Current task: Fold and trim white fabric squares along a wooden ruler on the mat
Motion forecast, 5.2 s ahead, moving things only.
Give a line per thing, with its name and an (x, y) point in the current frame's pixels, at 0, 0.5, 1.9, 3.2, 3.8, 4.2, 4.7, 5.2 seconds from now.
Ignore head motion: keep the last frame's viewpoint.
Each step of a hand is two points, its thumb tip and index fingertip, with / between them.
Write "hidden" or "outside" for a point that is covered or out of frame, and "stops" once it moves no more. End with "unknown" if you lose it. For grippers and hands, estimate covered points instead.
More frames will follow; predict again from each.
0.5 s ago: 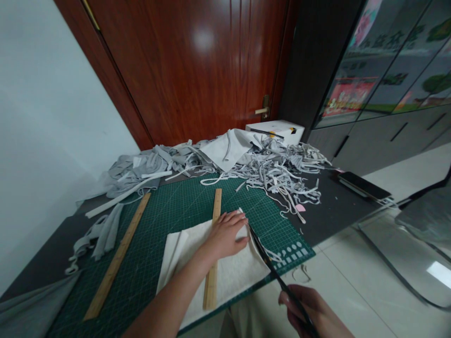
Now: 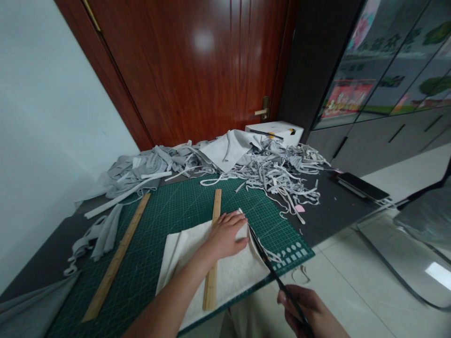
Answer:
black scissors: (276, 276) (276, 275) (274, 273) (273, 270) (272, 268) (272, 268) (276, 270) (274, 265)
right hand: (275, 292)/(279, 306) (275, 286)/(281, 304) (272, 284)/(277, 299) (268, 277)/(274, 292) (266, 275)/(273, 289) (268, 275)/(274, 290) (277, 275)/(279, 295) (273, 267)/(274, 284)

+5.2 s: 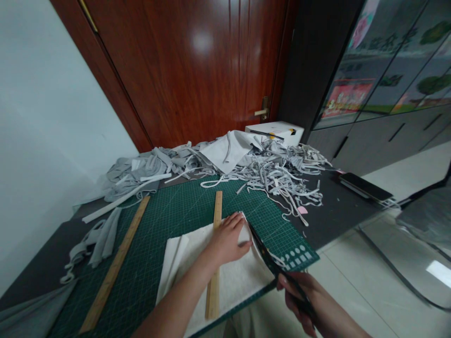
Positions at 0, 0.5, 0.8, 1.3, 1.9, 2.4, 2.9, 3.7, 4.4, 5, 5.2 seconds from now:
black scissors: (278, 270) (276, 267) (275, 265) (273, 262) (271, 253) (273, 239) (285, 236) (280, 197) (284, 214) stops
white fabric square: (223, 276) (223, 276) (222, 275) (222, 276) (223, 275) (222, 276) (222, 273) (222, 274) (224, 277) (220, 285) (222, 279)
wooden ruler: (216, 250) (216, 250) (216, 250) (216, 250) (216, 250) (216, 250) (216, 250) (216, 250) (216, 250) (215, 259) (209, 265)
thin white fabric strip: hidden hidden hidden hidden (270, 265) (270, 265) (268, 245) (272, 201) hidden hidden hidden
left hand: (249, 244)/(247, 220) (249, 244)/(247, 220) (249, 244)/(246, 219) (250, 244)/(246, 218) (249, 244)/(248, 220) (249, 245)/(248, 220) (252, 246)/(253, 222) (256, 248)/(249, 217) (249, 241)/(246, 220) (228, 244)/(229, 226) (220, 260)/(219, 239)
right hand: (278, 272)/(279, 290) (274, 270)/(277, 286) (274, 267)/(277, 284) (271, 263)/(277, 281) (269, 253)/(273, 269) (274, 238)/(276, 254) (286, 249)/(281, 252) (289, 215)/(288, 210) (248, 238)/(239, 219) (227, 239)/(226, 227) (226, 246)/(224, 231)

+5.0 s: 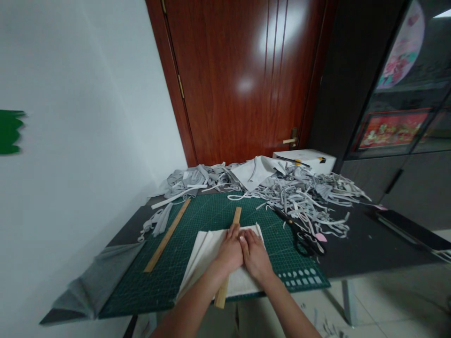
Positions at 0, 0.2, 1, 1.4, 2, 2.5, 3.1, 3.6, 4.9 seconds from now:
white fabric square: (231, 274) (234, 271) (225, 262) (238, 252) (240, 255) (240, 255) (249, 254) stops
wooden ruler: (230, 252) (225, 255) (202, 253) (216, 240) (214, 245) (214, 249) (214, 251) (214, 252) (211, 255)
left hand: (242, 244)/(246, 232) (235, 255)/(236, 240) (202, 251)/(204, 237) (216, 238)/(213, 226) (214, 243)/(208, 250) (205, 252)/(205, 249) (205, 250)/(205, 243) unknown
right hand: (242, 238)/(243, 231) (240, 244)/(241, 234) (238, 248)/(242, 233) (250, 240)/(254, 227) (250, 242)/(254, 228) unknown

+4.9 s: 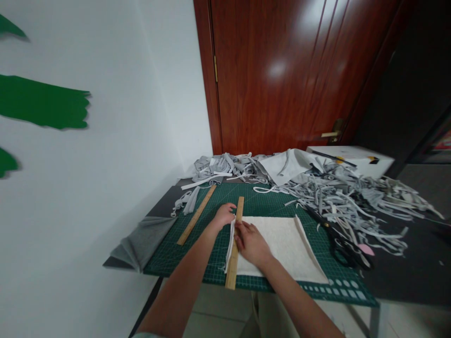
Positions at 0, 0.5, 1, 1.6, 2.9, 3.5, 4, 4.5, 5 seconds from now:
left hand: (233, 218)/(236, 209) (224, 228)/(230, 214) (233, 229)/(233, 226) (236, 229)/(233, 224) (241, 285)/(242, 265) (243, 297)/(246, 282) (236, 259)/(242, 240) (234, 253)/(238, 232) (233, 248)/(240, 230)
right hand: (237, 236)/(234, 225) (236, 237)/(233, 225) (236, 238)/(233, 225) (236, 240)/(232, 231) (234, 239)/(231, 228) (235, 242)/(233, 229) (242, 244)/(236, 230) stops

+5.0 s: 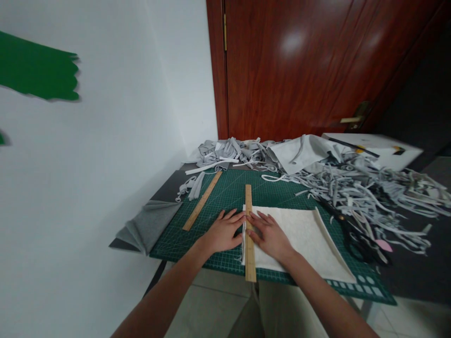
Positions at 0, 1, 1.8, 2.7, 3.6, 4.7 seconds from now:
left hand: (240, 235)/(249, 217) (263, 285)/(261, 255) (259, 287)/(257, 268) (263, 251)/(259, 227) (265, 252)/(262, 231) (247, 248)/(254, 239)
right hand: (249, 231)/(247, 216) (248, 231)/(247, 215) (248, 231)/(247, 215) (253, 234)/(246, 215) (297, 224)/(304, 210) (247, 222)/(247, 208)

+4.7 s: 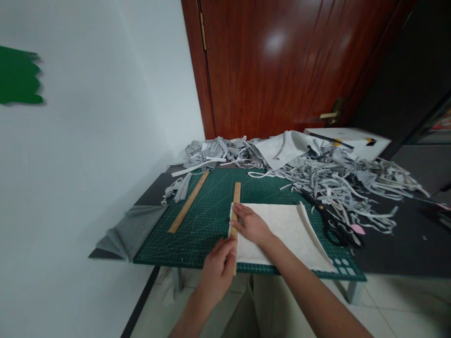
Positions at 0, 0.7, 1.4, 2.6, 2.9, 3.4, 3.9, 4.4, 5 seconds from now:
white fabric square: (278, 234) (278, 232) (269, 228) (263, 230) (260, 230) (262, 229) (262, 228) (269, 230) (269, 230)
wooden ruler: (235, 225) (235, 223) (232, 220) (223, 218) (223, 219) (222, 219) (223, 219) (222, 221) (219, 233)
left hand: (230, 246)/(238, 236) (240, 228)/(244, 206) (247, 230)/(247, 212) (235, 231)/(239, 213) (236, 231)/(239, 213) (235, 231)/(238, 213) (236, 232)/(239, 213) (237, 236)/(237, 217) (223, 260)/(223, 236)
right hand: (232, 220)/(233, 206) (242, 216)/(236, 203) (283, 223)/(288, 208) (289, 229)/(284, 211) unknown

